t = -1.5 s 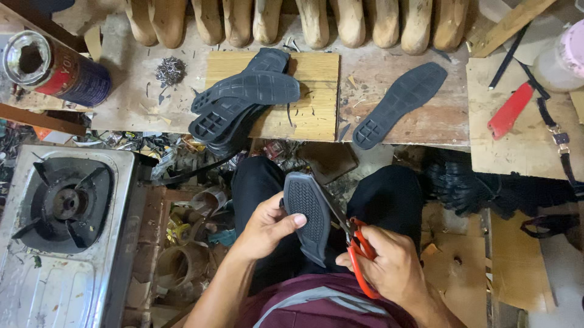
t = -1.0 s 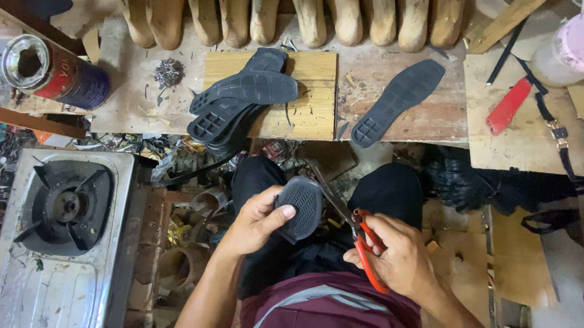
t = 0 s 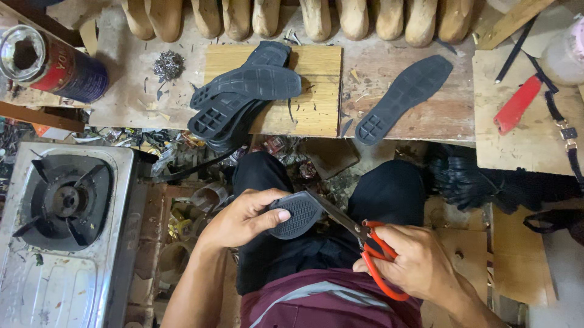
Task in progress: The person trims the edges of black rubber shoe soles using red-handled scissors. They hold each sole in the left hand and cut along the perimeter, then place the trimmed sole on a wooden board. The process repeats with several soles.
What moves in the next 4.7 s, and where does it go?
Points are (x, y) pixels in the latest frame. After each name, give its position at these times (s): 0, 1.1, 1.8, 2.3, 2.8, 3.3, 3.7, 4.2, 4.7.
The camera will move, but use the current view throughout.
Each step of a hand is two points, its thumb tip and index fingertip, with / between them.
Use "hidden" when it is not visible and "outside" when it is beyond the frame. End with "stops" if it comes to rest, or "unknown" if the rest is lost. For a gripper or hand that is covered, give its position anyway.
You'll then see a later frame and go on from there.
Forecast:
red-handled scissors: (363, 236) (371, 231) (390, 218) (361, 231) (363, 236) (361, 242) (355, 237) (358, 239) (364, 233)
black rubber shoe sole: (295, 217) (300, 226) (339, 212) (258, 170) (265, 177) (264, 178) (280, 189) stops
left hand: (287, 216)/(297, 207) (296, 226)/(309, 213) (309, 224)/(336, 206) (272, 183)/(268, 163) (277, 191)/(271, 167) (278, 194)/(276, 177) (290, 207)/(291, 190) (292, 208)/(292, 190) (274, 196)/(287, 182)
right hand: (355, 267)/(369, 236) (365, 263)/(379, 241) (360, 244)/(356, 240) (353, 259)/(368, 246) (353, 267)/(369, 239) (354, 271)/(367, 246) (345, 264)/(360, 236) (348, 264)/(365, 246) (358, 259)/(368, 250)

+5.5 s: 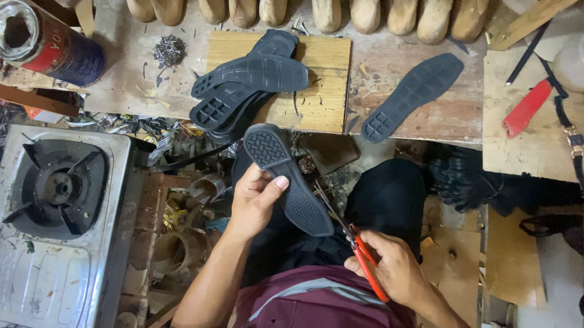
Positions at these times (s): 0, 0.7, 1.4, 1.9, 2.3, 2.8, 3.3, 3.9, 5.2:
red-handled scissors: (352, 237) (350, 240) (344, 228) (340, 227) (349, 222) (341, 213) (347, 220) (367, 239) (363, 216)
black rubber shoe sole: (290, 184) (292, 188) (302, 212) (310, 222) (292, 178) (316, 201) (315, 208) (301, 210) (280, 240)
left hand: (284, 181)/(286, 162) (289, 185)/(291, 169) (303, 194)/(305, 180) (312, 207)/(316, 192) (272, 173)/(289, 162) (299, 195)/(303, 182) (296, 201)/(300, 187) (289, 209)/(296, 196) (288, 193)/(314, 213)
right hand: (345, 261)/(352, 246) (345, 265)/(358, 249) (335, 250)/(342, 230) (333, 238)/(340, 230) (339, 243)/(346, 229) (322, 236)/(345, 204) (329, 245)/(351, 221) (361, 271)/(379, 246) (356, 243)/(377, 217)

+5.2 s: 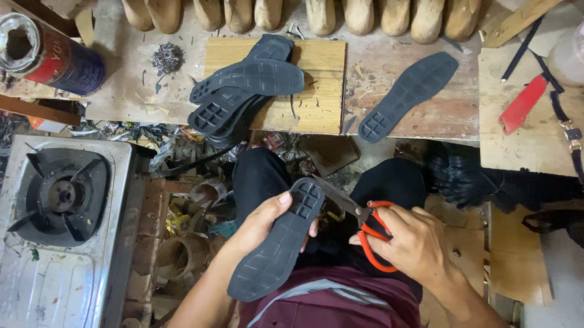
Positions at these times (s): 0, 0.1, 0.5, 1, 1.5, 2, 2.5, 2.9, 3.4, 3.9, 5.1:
red-handled scissors: (363, 216) (365, 217) (371, 219) (379, 228) (360, 213) (348, 211) (342, 214) (343, 210) (344, 209) (379, 207) (353, 242)
black rubber shoe sole: (281, 241) (278, 244) (280, 254) (273, 264) (312, 201) (397, 97) (402, 95) (402, 98) (408, 90) (327, 222) (282, 183)
left hand: (288, 194)/(314, 214) (290, 194)/(313, 210) (295, 207)/(329, 210) (295, 215)/(321, 239) (317, 214)/(303, 166) (380, 133)/(366, 102) (391, 137)/(378, 103) (367, 137)/(359, 102) (385, 130)/(389, 107) (297, 168)/(303, 173) (294, 209)/(290, 181)
right hand: (357, 243)/(377, 217) (362, 245)/(379, 218) (367, 251)/(383, 212) (385, 257)/(393, 224) (356, 225)/(367, 211) (338, 218)/(349, 203) (337, 215)/(347, 204) (336, 218)/(347, 211) (334, 211)/(347, 207) (387, 226)/(369, 211) (343, 268)/(357, 250)

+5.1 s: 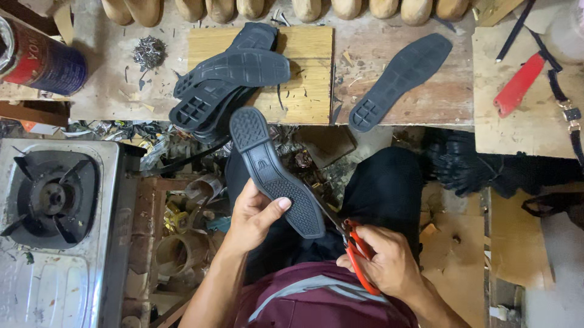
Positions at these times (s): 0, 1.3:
black rubber shoe sole: (274, 177) (300, 194)
left hand: (287, 203)/(282, 175) (274, 178)/(291, 149)

